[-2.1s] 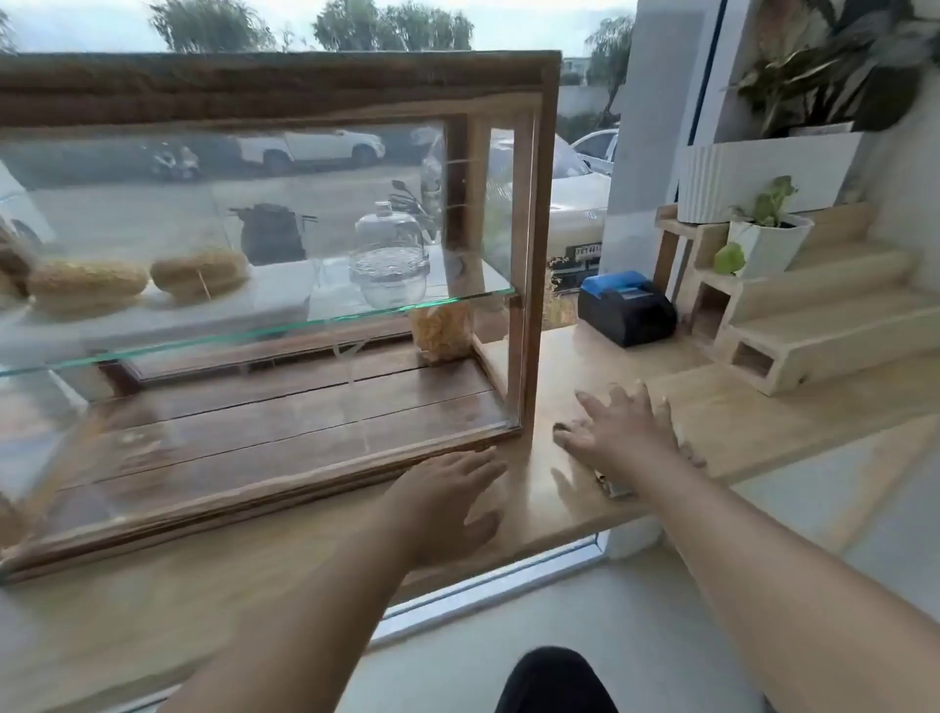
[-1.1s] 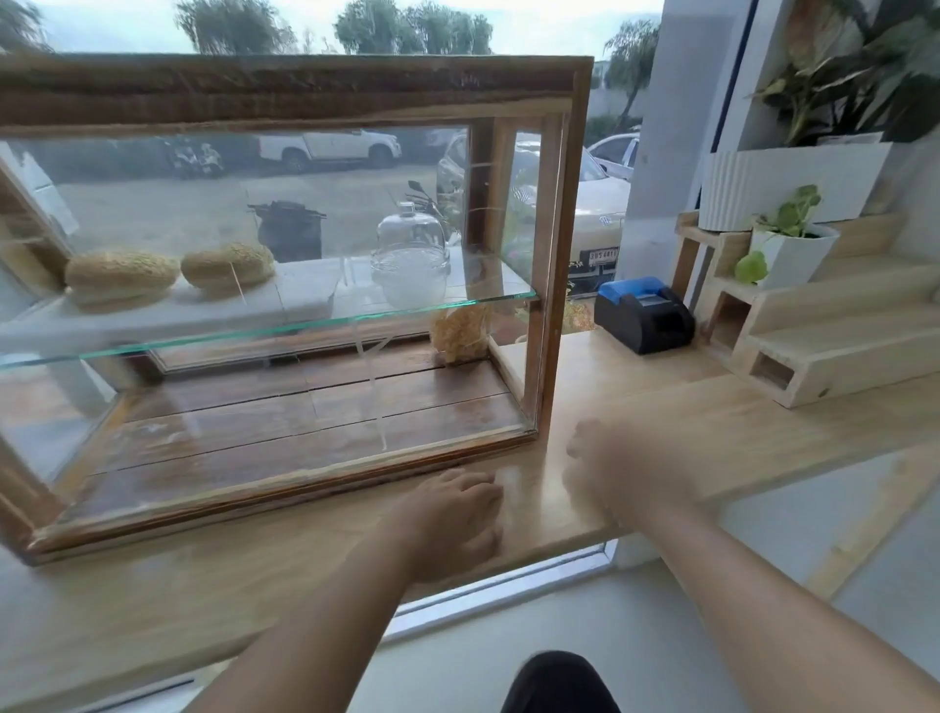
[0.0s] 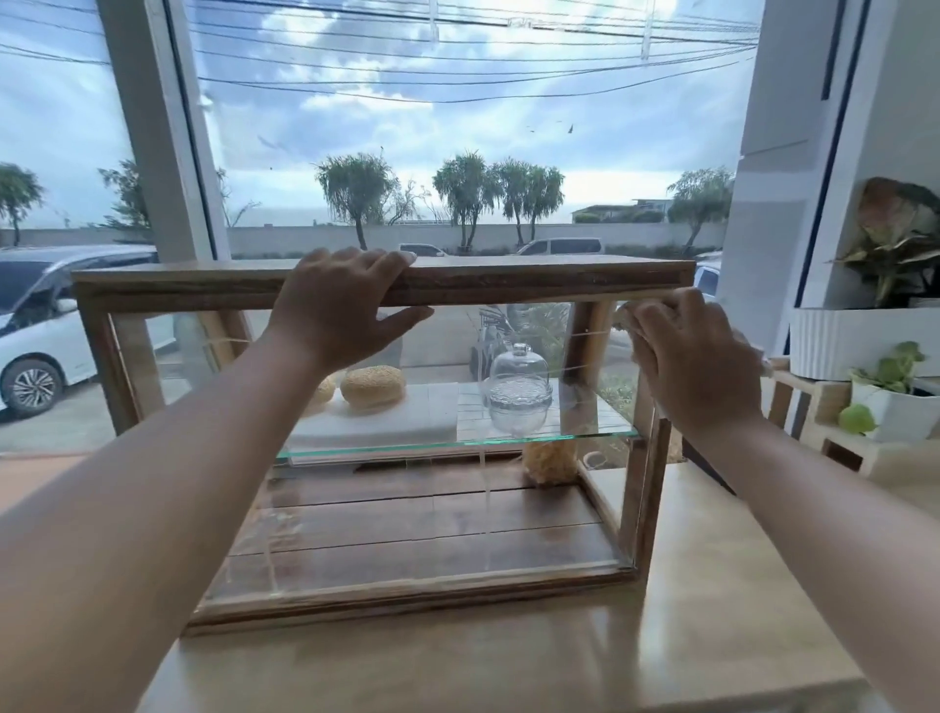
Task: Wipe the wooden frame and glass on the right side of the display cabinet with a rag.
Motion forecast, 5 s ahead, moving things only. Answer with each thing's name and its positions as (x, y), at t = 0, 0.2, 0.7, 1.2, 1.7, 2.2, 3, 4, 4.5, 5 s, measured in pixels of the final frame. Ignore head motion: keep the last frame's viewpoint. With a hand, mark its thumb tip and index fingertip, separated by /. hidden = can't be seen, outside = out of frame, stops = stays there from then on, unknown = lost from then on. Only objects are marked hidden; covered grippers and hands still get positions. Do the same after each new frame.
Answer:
beige cloth rag: (661, 331) (631, 326) (626, 338) (619, 335) (585, 337) (520, 337) (582, 332) (496, 374) (617, 338) (610, 341)
left hand: (427, 306)/(404, 259) (433, 304)/(398, 265) (436, 303)/(397, 263) (438, 302)/(397, 265) (435, 303)/(399, 264) (434, 306)/(400, 266) (437, 302)/(391, 271) stops
right hand: (642, 327)/(653, 320) (618, 325)/(627, 320) (615, 341)/(618, 322) (605, 343)/(603, 328) (574, 345)/(559, 332) (501, 342)/(484, 331) (574, 339)/(551, 326) (496, 386)/(465, 382) (614, 357)/(599, 335) (607, 360)/(601, 336)

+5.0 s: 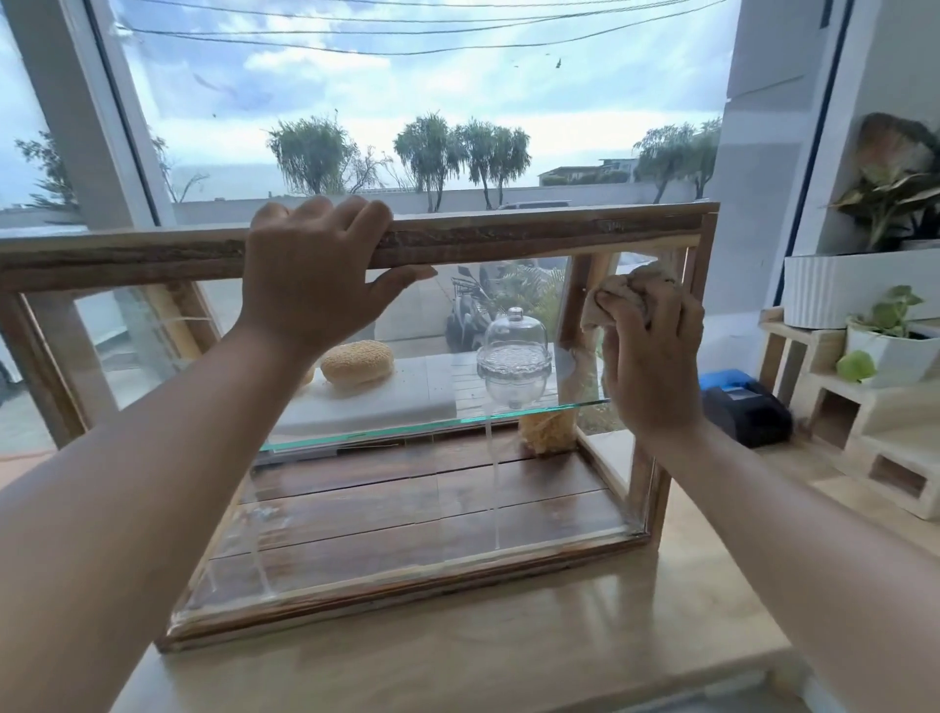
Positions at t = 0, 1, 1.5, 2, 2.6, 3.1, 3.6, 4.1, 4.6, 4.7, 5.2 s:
beige cloth rag: (624, 297) (628, 322) (502, 396) (619, 374) (502, 447) (608, 430) (508, 443) (610, 436) (548, 422) (512, 433) (585, 450)
right hand: (622, 319)/(613, 293) (619, 336)/(608, 311) (482, 412)/(465, 397) (612, 387)/(605, 365) (513, 463)/(483, 454) (582, 445)/(592, 409) (501, 477)/(472, 446) (607, 466)/(579, 427) (527, 455)/(501, 423) (502, 466)/(469, 436) (590, 477)/(547, 455)

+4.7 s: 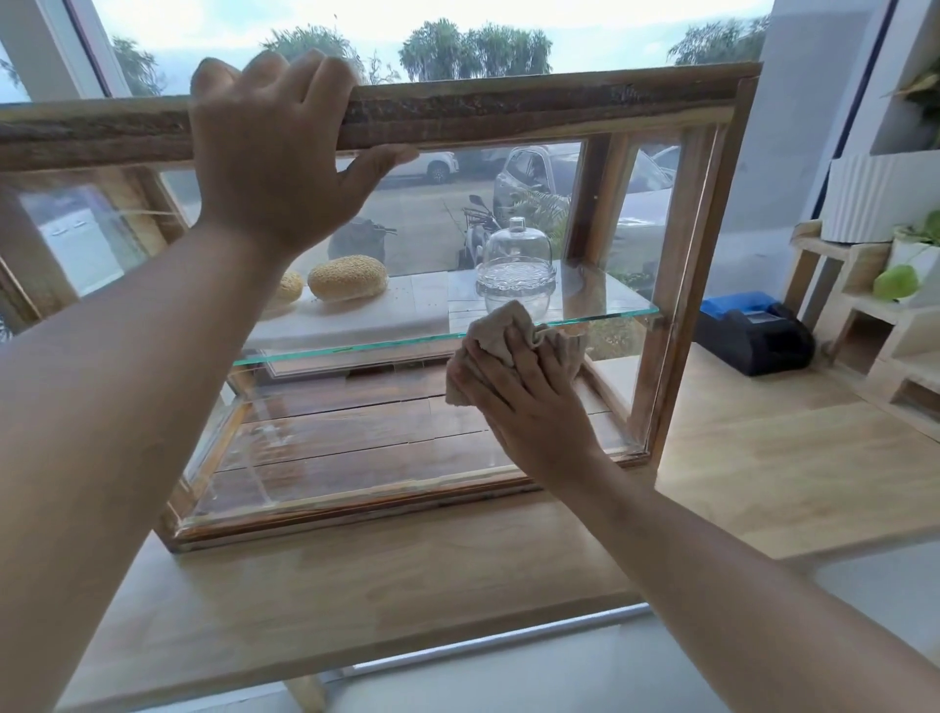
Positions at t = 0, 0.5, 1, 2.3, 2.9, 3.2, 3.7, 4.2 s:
beige cloth rag: (507, 348) (585, 368) (616, 201) (628, 253) (608, 406) (602, 449) (576, 466) (493, 483)
right hand: (496, 383)/(460, 351) (588, 395)/(543, 372) (563, 237)/(582, 161) (583, 267)/(598, 209) (591, 437)/(582, 384) (595, 482)/(588, 424) (572, 478)/(575, 464) (501, 485)/(500, 470)

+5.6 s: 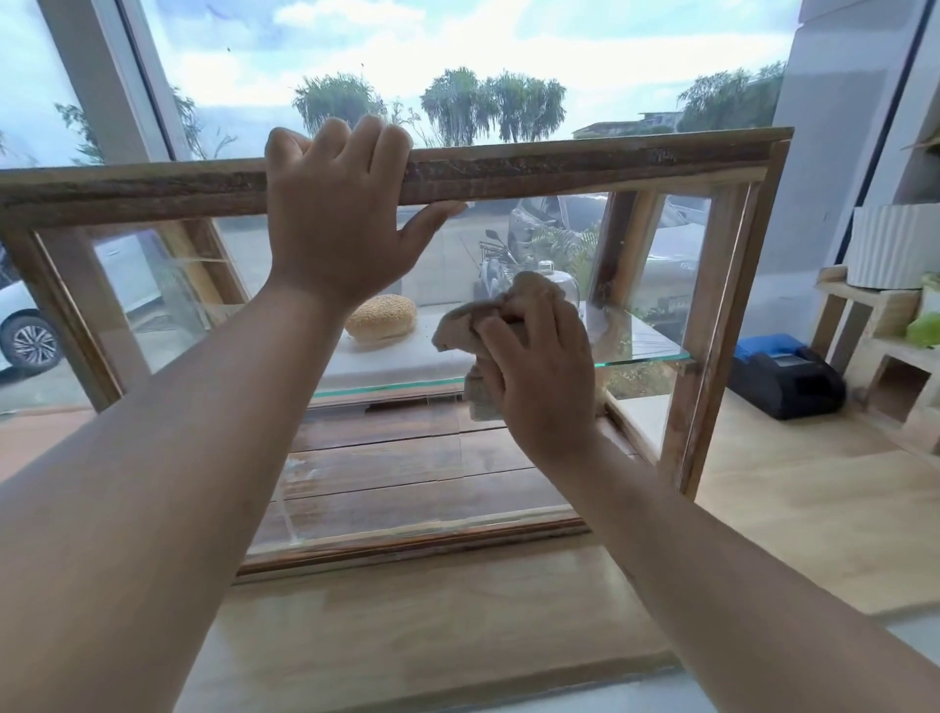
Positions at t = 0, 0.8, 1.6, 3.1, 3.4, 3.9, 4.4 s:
beige cloth rag: (492, 331) (625, 399) (659, 330) (614, 269) (581, 278) (564, 502) (553, 270)
right hand: (495, 333)/(497, 332) (626, 414)/(618, 371) (642, 335)/(671, 279) (624, 240)/(624, 230) (592, 254)/(590, 247) (566, 502)/(569, 489) (568, 238)/(569, 223)

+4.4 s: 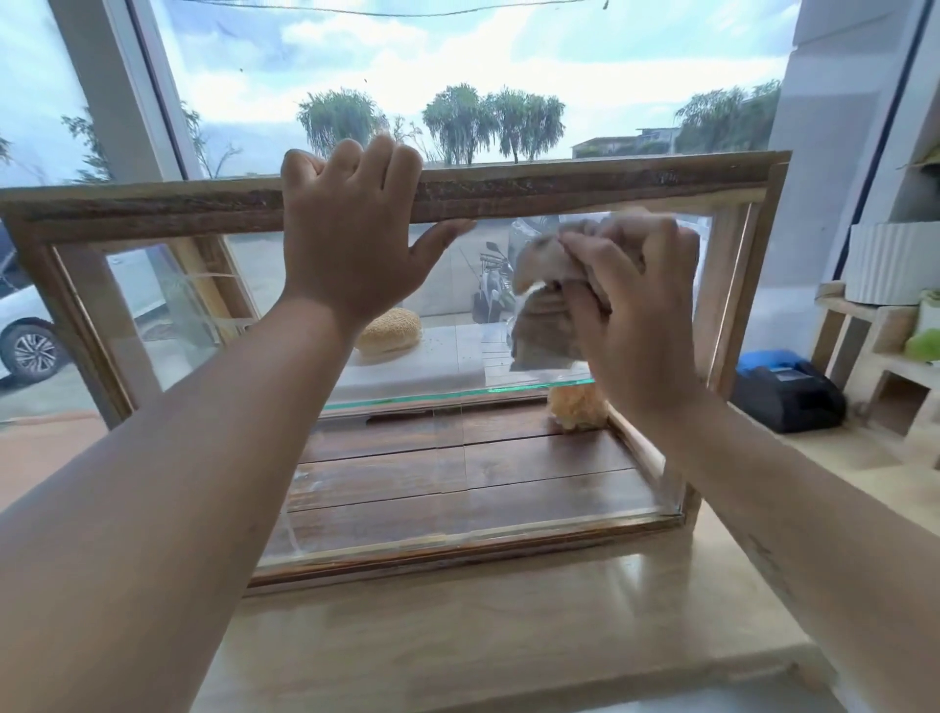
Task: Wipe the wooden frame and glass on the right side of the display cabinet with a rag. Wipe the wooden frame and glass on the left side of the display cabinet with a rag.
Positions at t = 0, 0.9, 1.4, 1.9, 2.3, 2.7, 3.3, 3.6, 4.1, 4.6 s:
beige cloth rag: (558, 287) (524, 542) (448, 248) (461, 518) (468, 551) (498, 551) (520, 547) (445, 565) (419, 569) (417, 568)
left hand: (467, 208)/(390, 175) (428, 232)/(394, 156) (410, 210)/(379, 160) (421, 213)/(377, 163) (412, 216)/(372, 160) (455, 503)/(441, 450) (492, 603)/(503, 559) (410, 618)/(420, 567) (421, 605)/(398, 566) (425, 617)/(403, 580)
right hand: (574, 256)/(574, 241) (528, 566)/(524, 542) (466, 209)/(473, 208) (476, 512)/(470, 510) (468, 573)/(464, 532) (563, 555)/(558, 530) (571, 559)/(558, 553) (529, 577)/(523, 570) (486, 605)/(488, 594) (375, 185)/(386, 159)

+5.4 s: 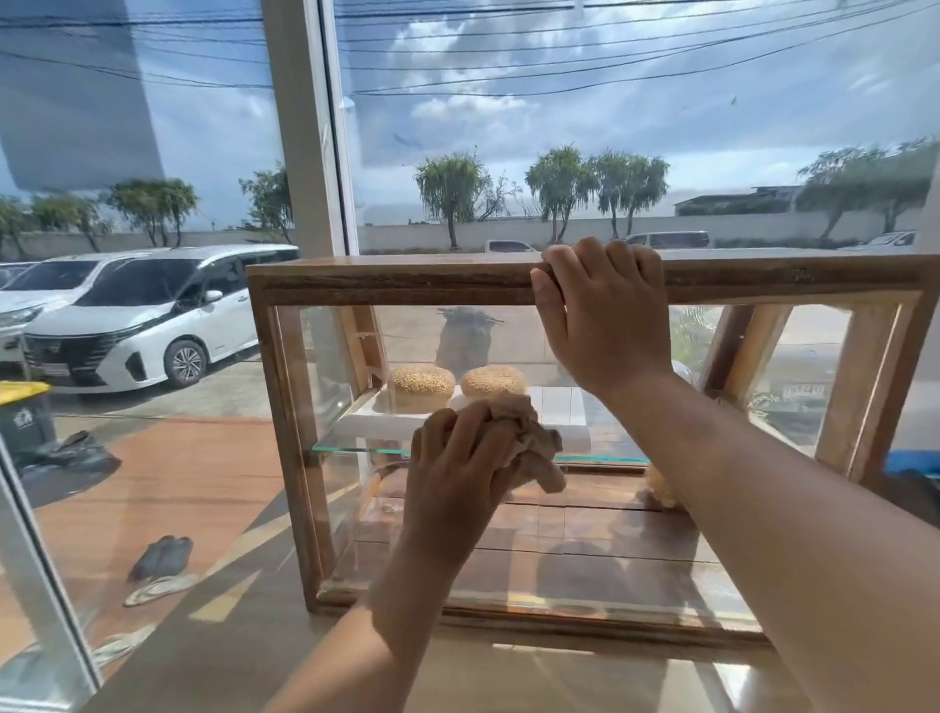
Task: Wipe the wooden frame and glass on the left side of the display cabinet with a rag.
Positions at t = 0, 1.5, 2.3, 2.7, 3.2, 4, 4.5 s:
beige cloth rag: (517, 438) (390, 349) (340, 343) (468, 351) (330, 344) (344, 399) (534, 382)
left hand: (522, 449)/(509, 419) (378, 337)/(359, 343) (332, 345)/(313, 346) (484, 368)/(440, 340) (345, 336)/(313, 338) (346, 394)/(300, 387) (542, 395)/(508, 372)
right hand: (548, 266)/(561, 263) (517, 309)/(558, 249) (511, 311)/(555, 257) (531, 312)/(552, 259) stops

